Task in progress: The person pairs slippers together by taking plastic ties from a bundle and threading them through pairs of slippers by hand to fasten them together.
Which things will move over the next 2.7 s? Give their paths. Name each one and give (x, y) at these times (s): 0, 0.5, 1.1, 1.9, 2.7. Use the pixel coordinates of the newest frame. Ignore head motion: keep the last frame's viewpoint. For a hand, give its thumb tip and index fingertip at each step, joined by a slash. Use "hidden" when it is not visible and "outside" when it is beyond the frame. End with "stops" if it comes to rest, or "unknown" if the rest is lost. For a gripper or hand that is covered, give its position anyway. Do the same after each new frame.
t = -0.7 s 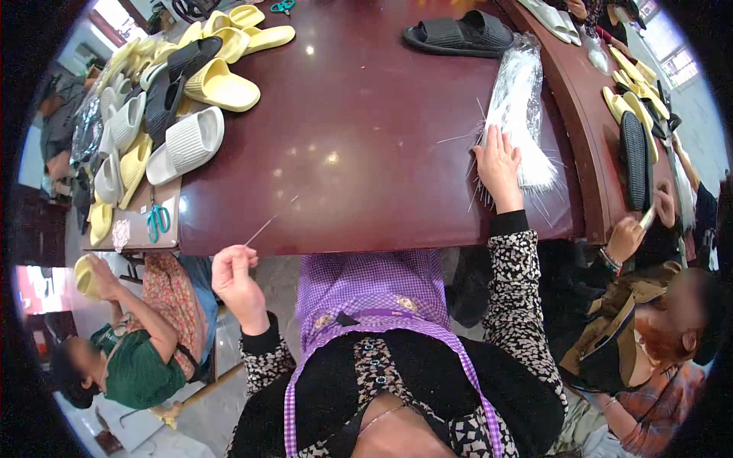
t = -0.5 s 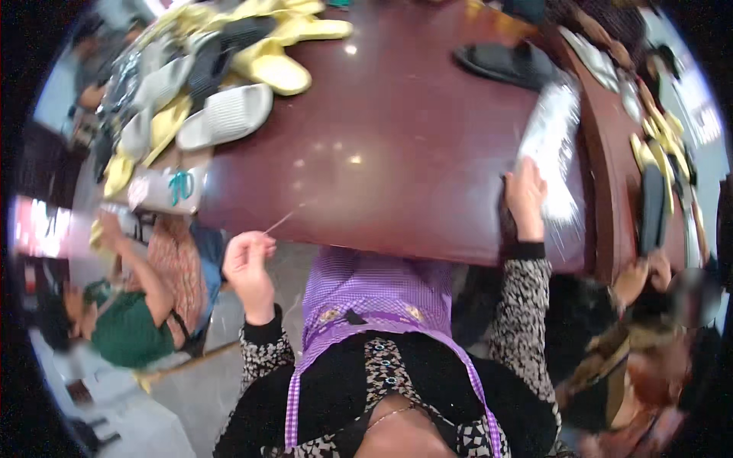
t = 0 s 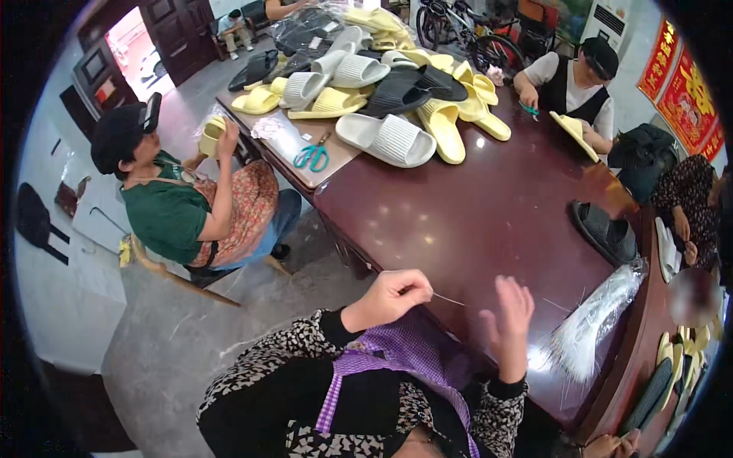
thin clear plastic tie: (456, 302) (461, 284) (491, 246) (505, 243) (495, 248)
left hand: (425, 291)/(424, 293) (415, 273)/(420, 274) stops
right hand: (494, 306)/(503, 281) (504, 297)/(501, 287) (510, 291)/(510, 282) (520, 285)/(520, 279) (517, 285)/(517, 278)

